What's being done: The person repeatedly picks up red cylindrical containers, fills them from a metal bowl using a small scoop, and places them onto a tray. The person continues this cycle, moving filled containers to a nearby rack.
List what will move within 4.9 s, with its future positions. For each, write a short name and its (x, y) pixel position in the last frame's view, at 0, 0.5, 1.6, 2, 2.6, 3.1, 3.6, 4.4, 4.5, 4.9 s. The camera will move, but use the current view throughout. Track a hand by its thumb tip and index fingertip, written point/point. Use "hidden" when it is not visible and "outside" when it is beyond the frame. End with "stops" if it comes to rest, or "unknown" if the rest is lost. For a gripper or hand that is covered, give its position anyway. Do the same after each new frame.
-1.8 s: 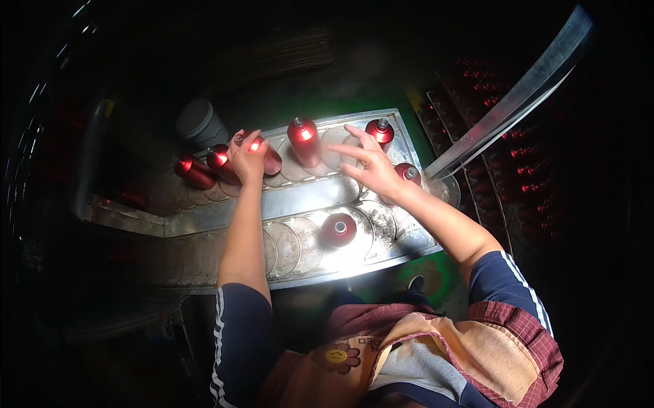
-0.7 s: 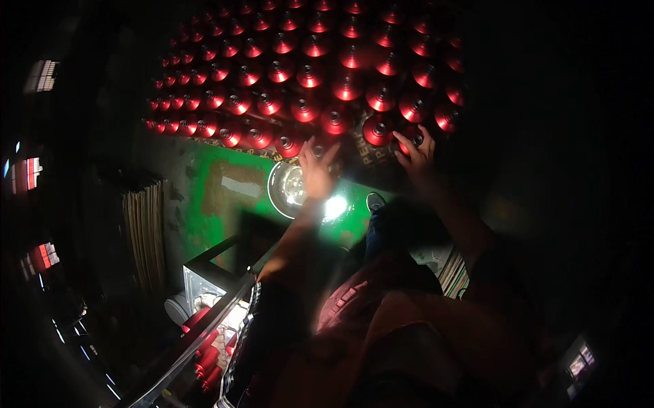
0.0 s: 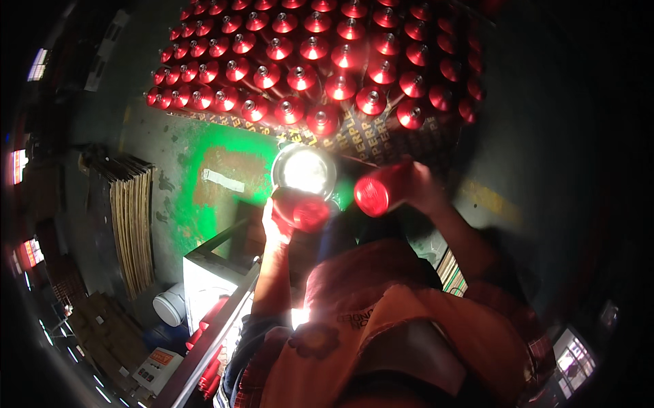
red metal bottle: (301, 209) (250, 190) (258, 337) (195, 272) stops
red metal bottle: (383, 190) (310, 128) (259, 311) (197, 299) stops
red metal bottle: (322, 120) hidden hidden hidden (329, 95) (316, 158) (258, 168) (346, 316) (335, 343) outside
red metal bottle: (411, 113) (411, 113) hidden hidden (409, 112) (399, 153) (322, 127) (367, 192) (365, 210) (333, 223)
left hand: (268, 197)/(278, 184) (246, 199)/(262, 184) (259, 360)/(250, 362) (288, 331)/(280, 325) (348, 105)/(344, 87) (290, 159)/(285, 149) (262, 164)/(280, 154) (307, 311)/(310, 297) (302, 345)/(303, 332) outside
right hand: (414, 162)/(394, 159) (316, 164)/(287, 178) (267, 361)/(257, 364) (307, 280)/(295, 273) (405, 107)/(402, 91) (417, 117)/(411, 106) (304, 137)/(291, 139) (348, 218)/(333, 230) (333, 244)/(326, 255) (269, 314)/(264, 320)

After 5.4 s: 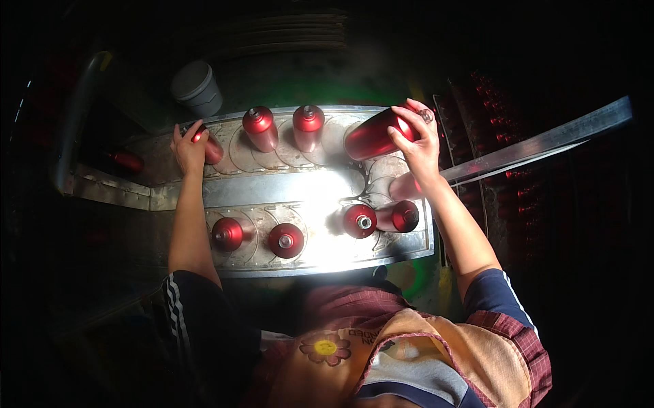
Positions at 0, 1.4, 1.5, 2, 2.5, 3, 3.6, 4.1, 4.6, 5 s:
red metal bottle: hidden (507, 206) (507, 206) (508, 206) (484, 204) (430, 173) (496, 192) (507, 211) stops
red metal bottle: hidden (513, 247) (513, 247) (510, 252) (498, 248) (447, 217) (510, 231) (513, 236) stops
red metal bottle: hidden hidden hidden hidden hidden hidden (422, 170) (422, 170) (512, 184) (473, 185)
red metal bottle: hidden hidden hidden hidden hidden hidden (520, 231) (520, 231) (526, 233) (508, 217)
left hand: (205, 132)/(198, 121) (485, 217)/(487, 213) (489, 213)/(497, 207) (499, 217)/(504, 217) (477, 190)/(472, 188) (424, 166)/(432, 177) (490, 191)/(494, 185) (496, 208)/(504, 205) (506, 192)/(512, 188) (475, 168)/(470, 170)
right hand: (391, 132)/(396, 112) (502, 253)/(510, 249) (504, 253)/(513, 250) (504, 251)/(511, 248) (507, 253)/(505, 248) (441, 200)/(437, 194) (503, 232)/(509, 227) (511, 240)/(519, 234) (520, 235)/(526, 229) (517, 219)/(512, 212)

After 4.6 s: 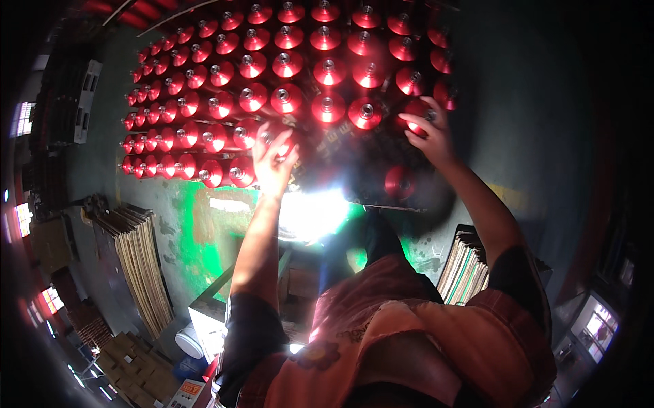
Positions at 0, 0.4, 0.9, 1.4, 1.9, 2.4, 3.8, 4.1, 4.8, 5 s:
red metal bottle: (278, 143) (264, 257) (246, 260) (261, 187) (292, 170) stops
red metal bottle: (414, 114) (336, 235) (287, 252) (423, 130) (416, 126) stops
red metal bottle: (241, 171) (241, 171) (241, 171) (241, 171) (241, 171) (244, 164) (249, 242) (259, 201) (258, 171) (263, 184)
red metal bottle: (366, 112) (366, 112) (366, 112) (366, 112) (366, 112) (372, 104) (431, 229) (445, 191) (432, 177) (421, 192)
left hand: (296, 149)/(290, 132) (240, 234)/(246, 221) (250, 248)/(258, 240) (279, 191)/(266, 176) (295, 189)/(289, 176) (264, 164)/(254, 152) (219, 241)/(222, 229) (254, 198)/(239, 186) (265, 157)/(260, 143) (278, 165)/(273, 147)
right hand: (410, 130)/(405, 113) (357, 191)/(338, 182) (280, 224)/(264, 236) (446, 132)/(446, 108) (409, 141)/(400, 124) (366, 118)/(357, 101) (451, 213)/(449, 195) (450, 190)/(455, 175) (429, 157)/(431, 146) (411, 172)/(412, 157)

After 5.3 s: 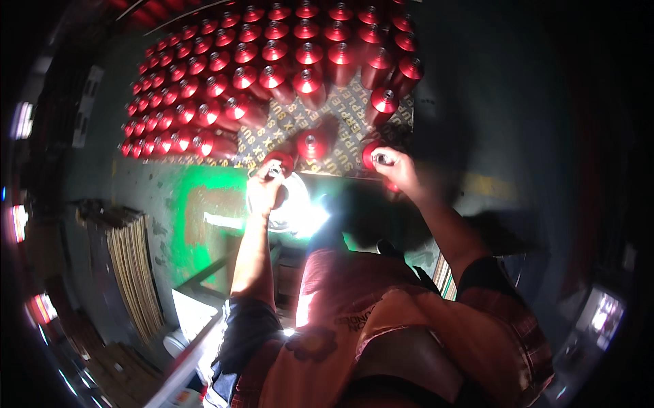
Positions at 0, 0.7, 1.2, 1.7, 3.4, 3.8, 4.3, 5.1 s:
red metal bottle: (376, 156) (335, 349) (203, 376) (204, 371) hidden hidden hidden hidden
red metal bottle: (278, 165) (307, 393) (201, 398) (205, 383) hidden hidden hidden hidden
red metal bottle: (269, 259) outside (222, 404) (213, 396) hidden hidden hidden hidden
red metal bottle: (391, 182) (365, 347) (222, 378) (197, 370) hidden hidden hidden hidden
red metal bottle: hidden hidden hidden hidden (247, 98) (230, 162) (212, 236) (277, 131)
red metal bottle: (309, 85) hidden hidden hidden (325, 80) (315, 80) (232, 164) (381, 140)
left hand: (280, 175)/(278, 165) (305, 394)/(300, 391) (200, 398)/(194, 393) (191, 392)/(189, 388) (267, 106)/(263, 89) (201, 171)/(205, 159) (215, 229)/(219, 215) (293, 139)/(290, 123)
right hand: (375, 165)/(374, 156) (347, 339)/(337, 337) (199, 371)/(194, 370) (177, 362)/(171, 358) (314, 93)/(309, 76) (346, 54)/(330, 52) (226, 152)/(208, 167) (371, 148)/(368, 129)

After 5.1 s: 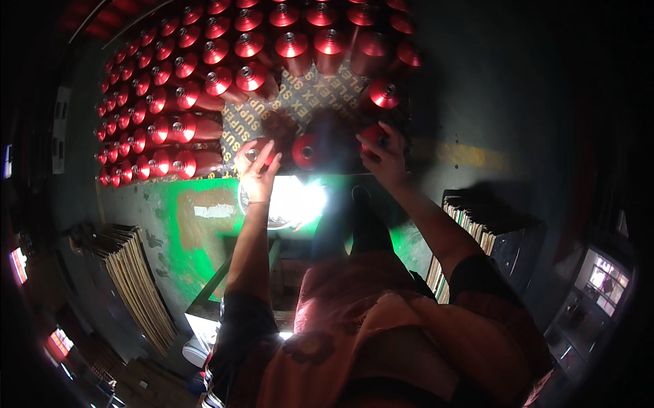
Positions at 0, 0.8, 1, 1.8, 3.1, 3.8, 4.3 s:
red metal bottle: (307, 151) (310, 152) (306, 167) (326, 400) (210, 313) (210, 313) hidden
red metal bottle: (382, 95) (380, 93) (377, 113) (329, 352) (240, 301) (240, 301) hidden
red metal bottle: (261, 155) hidden hidden outside (224, 371) (240, 372) hidden
red metal bottle: (373, 140) (387, 131) (391, 142) (351, 330) (274, 327) (274, 327) hidden
left hand: (278, 156)/(272, 140) (320, 163)/(321, 148) (317, 178)/(314, 168) (330, 407)/(325, 407) (194, 371)/(192, 368) (252, 235)/(255, 226) (256, 54)/(250, 36)
right hand: (365, 154)/(361, 136) (378, 92)/(384, 86) (377, 120)/(379, 111) (336, 373)/(327, 372) (272, 301)/(259, 300) (329, 135)/(319, 121) (273, 59)/(263, 44)

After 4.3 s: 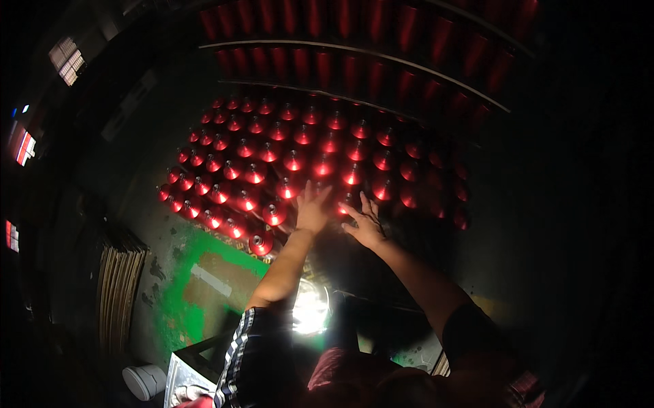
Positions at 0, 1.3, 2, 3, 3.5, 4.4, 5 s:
red metal bottle: (319, 196) (261, 356) (307, 286) (346, 262) stops
red metal bottle: (348, 203) (304, 333) (377, 274) (390, 270) stops
red metal bottle: hidden hidden hidden (376, 197) (275, 332) (299, 272) (313, 265)
red metal bottle: hidden hidden hidden (470, 234) (352, 352) (424, 282) (418, 280)
left hand: (329, 212)/(329, 188) (253, 334)/(261, 325) (301, 287)/(293, 274) (372, 200)/(375, 184) (261, 314)/(274, 304) (314, 279)/(310, 266) (322, 247)/(320, 238)
right hand: (345, 227)/(340, 205) (297, 310)/(284, 318) (367, 287)/(364, 277) (467, 240)/(474, 226) (363, 324)/(351, 326) (412, 290)/(413, 280) (409, 269)/(411, 260)

